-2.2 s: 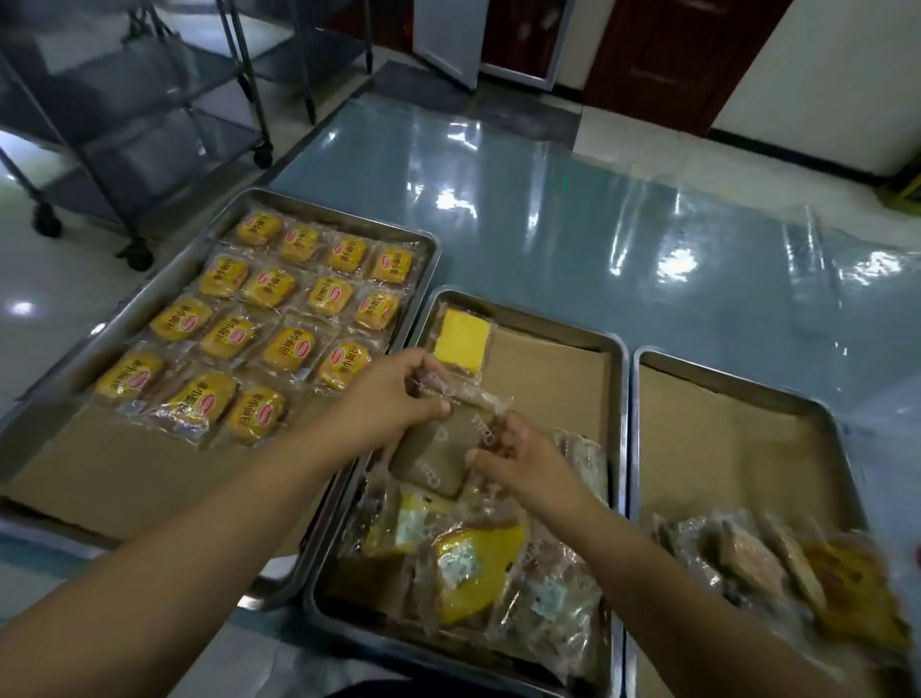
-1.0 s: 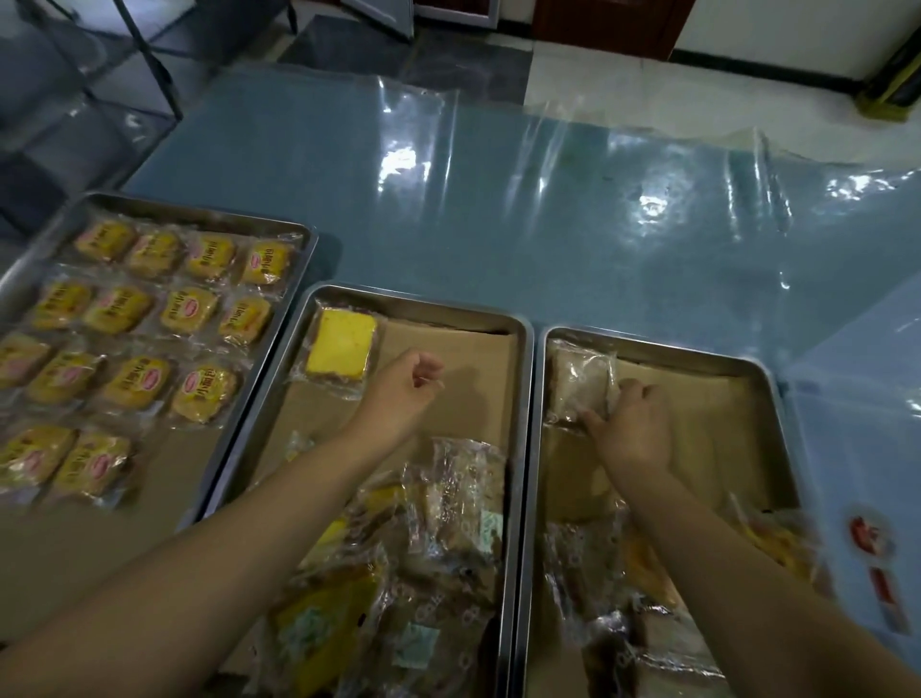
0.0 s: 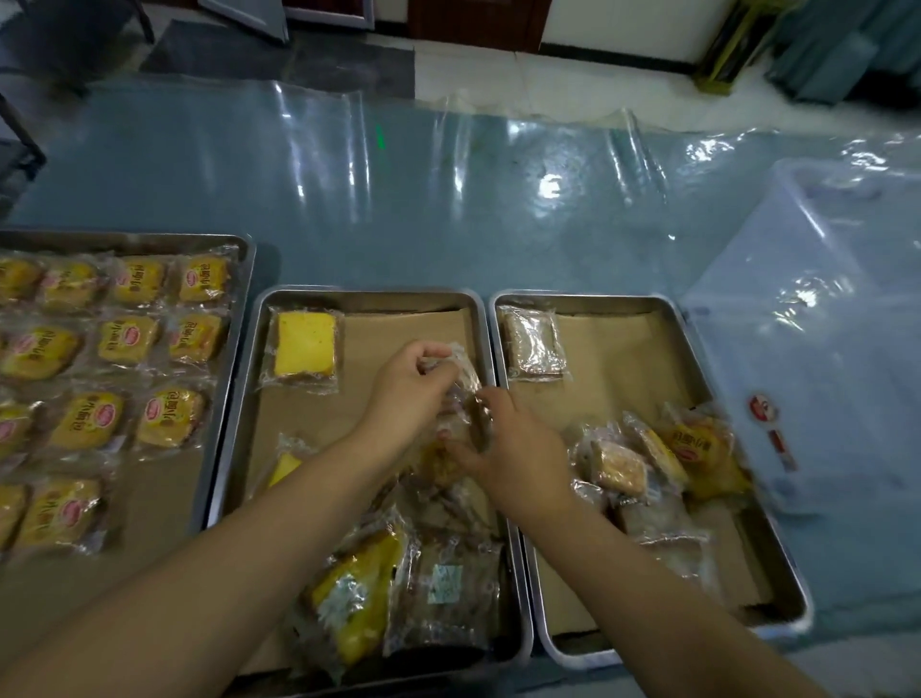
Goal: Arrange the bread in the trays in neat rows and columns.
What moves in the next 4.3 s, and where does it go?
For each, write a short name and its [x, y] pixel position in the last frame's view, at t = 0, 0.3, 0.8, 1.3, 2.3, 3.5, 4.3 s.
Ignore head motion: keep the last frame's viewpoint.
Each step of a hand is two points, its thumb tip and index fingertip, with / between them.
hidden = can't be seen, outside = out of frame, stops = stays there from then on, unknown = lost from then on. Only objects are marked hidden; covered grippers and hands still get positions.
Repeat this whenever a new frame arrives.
wrapped brown bread slice: [458, 403] [529, 372] [596, 336] [591, 336] stops
small bun in printed wrapper: [453, 456] [453, 456] [453, 456] [453, 456] [234, 442] [143, 499] [149, 492]
left hand: [456, 358]/[457, 348] [503, 333]/[503, 308] [488, 342]/[484, 320] [438, 358]/[432, 334] [204, 450]/[182, 446] [38, 545]/[8, 487] [259, 558]/[267, 493]
right hand: [446, 439]/[476, 397] [552, 379]/[557, 385] [613, 344]/[615, 344] [600, 344]/[621, 323] [240, 442]/[247, 419] [118, 515]/[130, 477] [317, 529]/[312, 501]

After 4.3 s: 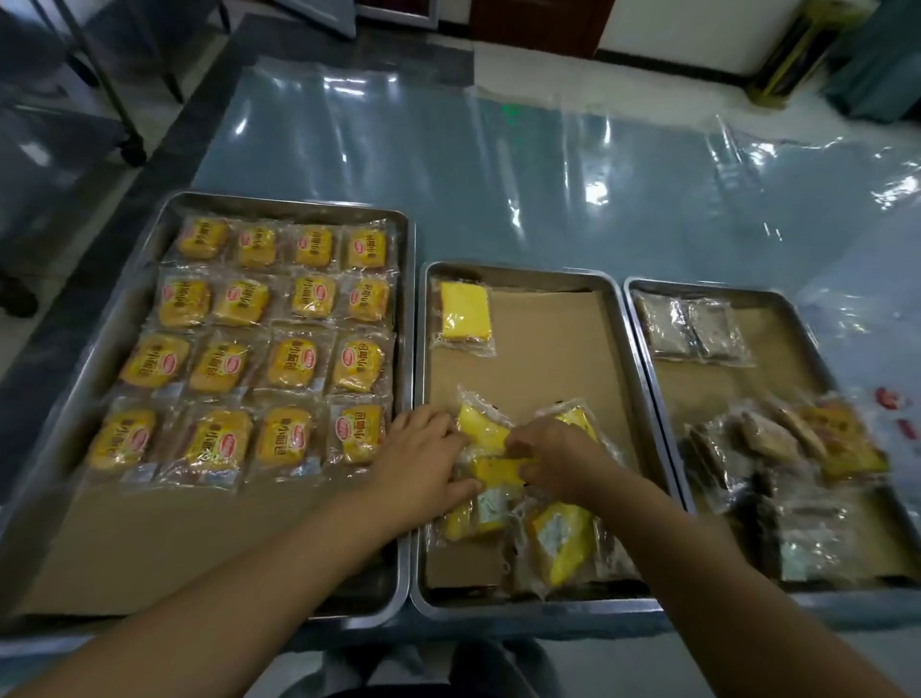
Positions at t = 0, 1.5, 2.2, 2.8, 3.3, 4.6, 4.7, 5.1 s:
wrapped yellow bread slice: [570, 429] [534, 301] [535, 300] [537, 302] [537, 302] [527, 313] [530, 312] [521, 315]
wrapped yellow bread slice: [482, 427] [482, 427] [482, 427] [495, 422] [581, 322] [580, 311] stops
left hand: [484, 483]/[475, 432] [500, 348]/[497, 308] [485, 352]/[493, 339] [500, 378]/[501, 370] [559, 345]/[557, 313] [540, 339]/[530, 298] [548, 339]/[534, 297] [577, 425]/[549, 418]
right hand: [517, 466]/[503, 445] [544, 324]/[551, 293] [554, 357]/[541, 335] [547, 405]/[536, 400] [596, 350]/[597, 319] [603, 339]/[581, 305] [606, 342]/[592, 301] [588, 417]/[579, 397]

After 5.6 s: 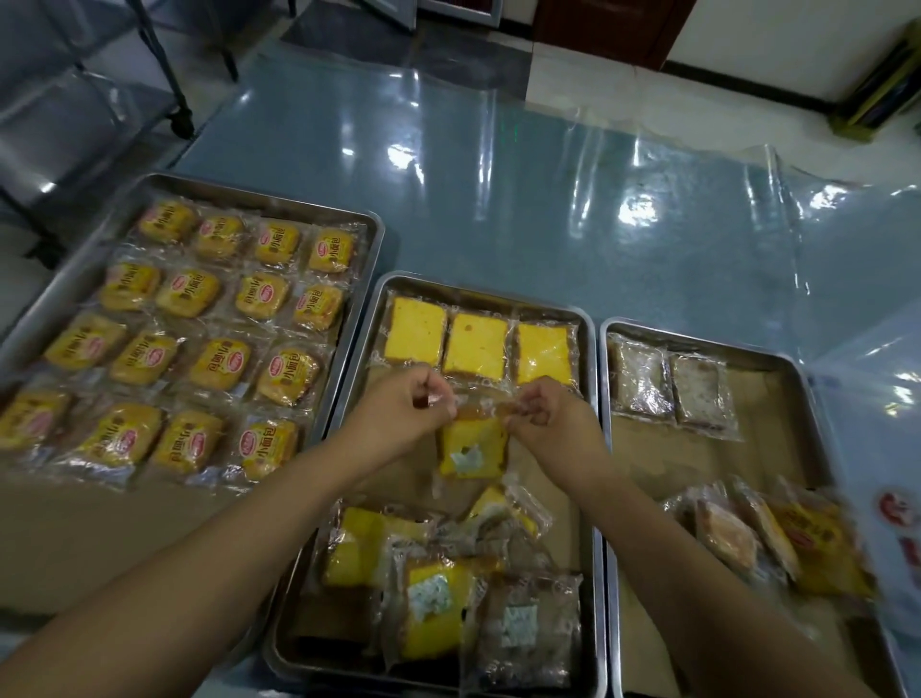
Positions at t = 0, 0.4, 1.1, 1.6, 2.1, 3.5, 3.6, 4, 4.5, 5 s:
wrapped yellow bread slice: [473, 445] [406, 405] [393, 423] stops
wrapped yellow bread slice: [368, 545] [368, 545] [368, 545] [371, 554] [395, 475] [472, 445] stops
wrapped yellow bread slice: [504, 508] [504, 508] [504, 508] [504, 508] hidden [489, 520] [496, 519] [554, 500] [544, 451] [544, 450]
left hand: [455, 410]/[452, 403] [380, 438]/[378, 434] [370, 472]/[397, 413] [373, 527]/[382, 488] [376, 450]/[381, 442] [459, 471]/[479, 412] [460, 472]/[478, 412] [462, 474]/[480, 415] [464, 476]/[483, 418] [490, 481]/[506, 419]
right hand: [504, 420]/[511, 409] [434, 448]/[432, 438] [430, 480]/[414, 460] [416, 557]/[423, 535] [422, 511]/[428, 466] [511, 493]/[517, 488] [516, 500]/[529, 510] [570, 467]/[582, 477] [544, 517]/[544, 514] [516, 489]/[521, 434]

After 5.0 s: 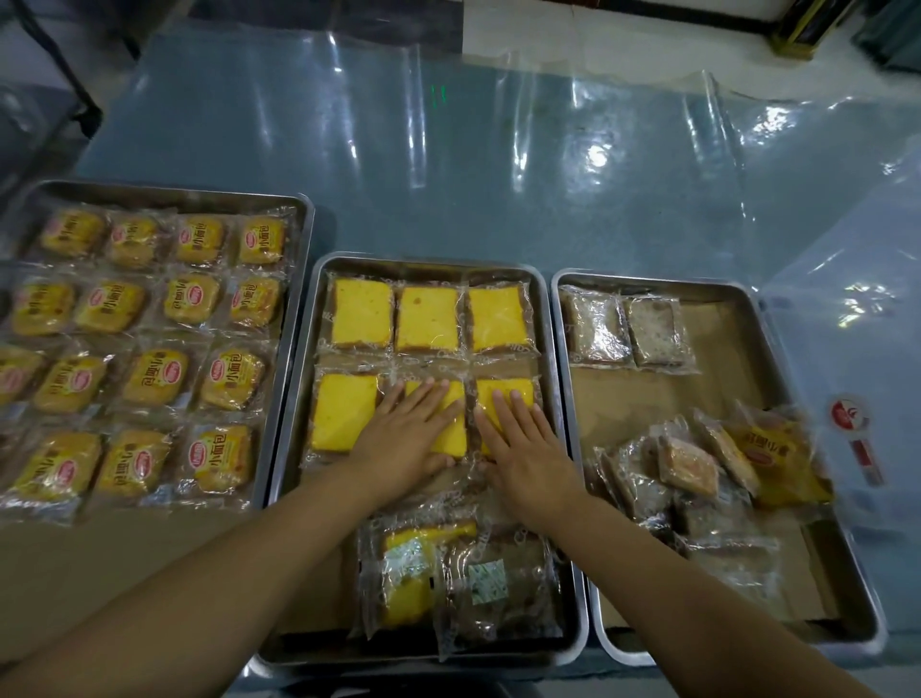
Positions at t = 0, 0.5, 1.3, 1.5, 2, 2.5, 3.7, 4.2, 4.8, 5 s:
wrapped brown bread slice: [497, 587] [497, 587] [497, 578] [511, 565] [668, 399] [736, 337] [721, 335] stops
small bun in printed wrapper: [688, 466] [688, 466] [688, 466] [688, 466] [688, 466] [688, 466] [688, 448] [678, 455] [318, 520] [171, 554]
small bun in printed wrapper: [731, 456] [731, 456] [731, 456] [731, 456] [731, 456] [731, 456] [724, 441] [735, 434] [424, 490] [313, 512]
left hand: [456, 451]/[463, 387] [451, 453]/[460, 389] [461, 571]/[470, 528] [498, 572]/[498, 548] [619, 386]/[625, 376] [664, 355]/[679, 325] [703, 399]/[681, 389] [677, 445]/[664, 421] [279, 509]/[282, 510] [125, 557]/[115, 555]
right hand: [481, 455]/[478, 399] [481, 460]/[475, 405] [501, 561]/[498, 543] [535, 553]/[528, 534] [719, 396]/[728, 390] [768, 370]/[765, 359] [731, 415]/[720, 402] [751, 428]/[762, 447] [453, 501]/[446, 501] [341, 524]/[329, 523]

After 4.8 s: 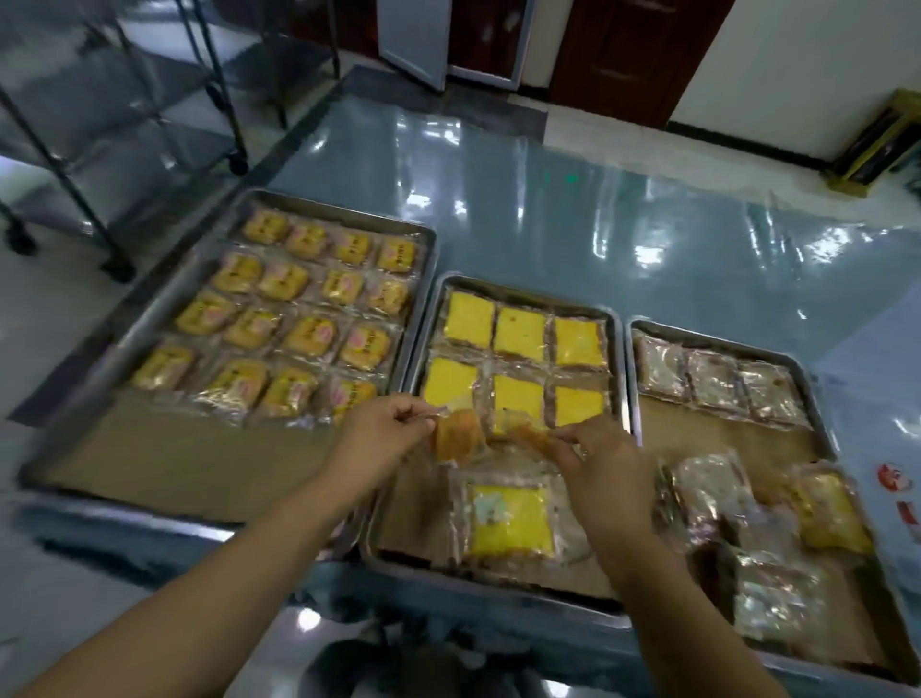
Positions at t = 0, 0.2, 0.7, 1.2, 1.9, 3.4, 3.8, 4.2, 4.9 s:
small bun in printed wrapper: [458, 435] [353, 437] [205, 462] [111, 438] [109, 438] hidden hidden hidden [116, 444]
small bun in printed wrapper: [530, 438] [448, 435] [348, 421] [246, 436] [172, 455] hidden hidden hidden [173, 455]
small bun in printed wrapper: [823, 498] [823, 498] [823, 498] [823, 498] [823, 498] [823, 498] [813, 498] [819, 485] [478, 418]
left hand: [429, 422]/[441, 416] [319, 432]/[326, 421] [185, 486]/[193, 481] [61, 467]/[89, 462] [67, 457]/[78, 419] [673, 498]/[689, 482] [705, 499]/[721, 482] [689, 487]/[702, 471] [460, 432]/[445, 390]
right hand: [556, 445]/[551, 442] [472, 443]/[465, 438] [376, 435]/[370, 431] [264, 439]/[252, 435] [177, 471]/[173, 468] [760, 554]/[748, 541] [808, 524]/[820, 494] [817, 490]/[825, 507] [495, 411]/[498, 426]

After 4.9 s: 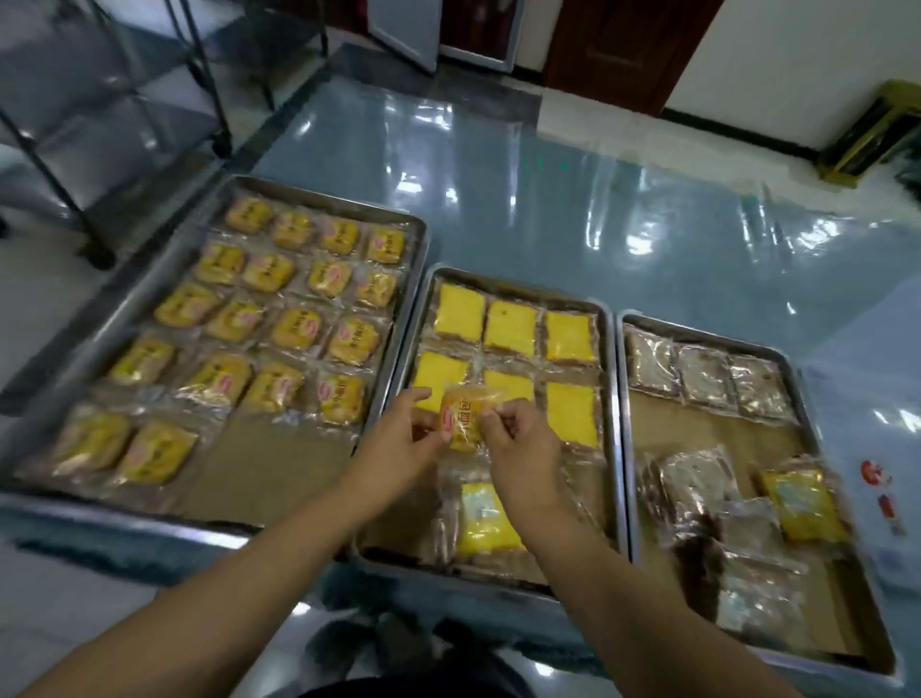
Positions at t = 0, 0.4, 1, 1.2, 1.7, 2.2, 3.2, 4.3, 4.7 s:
small bun in printed wrapper: [466, 417] [260, 456] [236, 469] stops
wrapped yellow bread slice: [486, 518] [486, 518] [486, 518] [486, 518] [485, 516] [490, 528] [429, 477] [429, 509] [429, 509]
wrapped brown bread slice: hidden [534, 509] [534, 509] [534, 509] [534, 509] [534, 509] [534, 509] [510, 518] [651, 482]
left hand: [448, 432]/[433, 389] [238, 456]/[236, 442] [228, 473]/[240, 449] [287, 452]/[300, 428] [438, 499]/[460, 459] [448, 508]/[469, 442] [381, 425]/[394, 401] [479, 501]/[506, 450] [624, 457]/[619, 448]
right hand: [484, 410]/[487, 426] [294, 487]/[269, 445] [287, 493]/[258, 462] [334, 473]/[307, 453] [517, 513]/[538, 492] [515, 530]/[530, 539] [422, 512]/[419, 509] [539, 498]/[543, 495] [644, 455]/[656, 452]

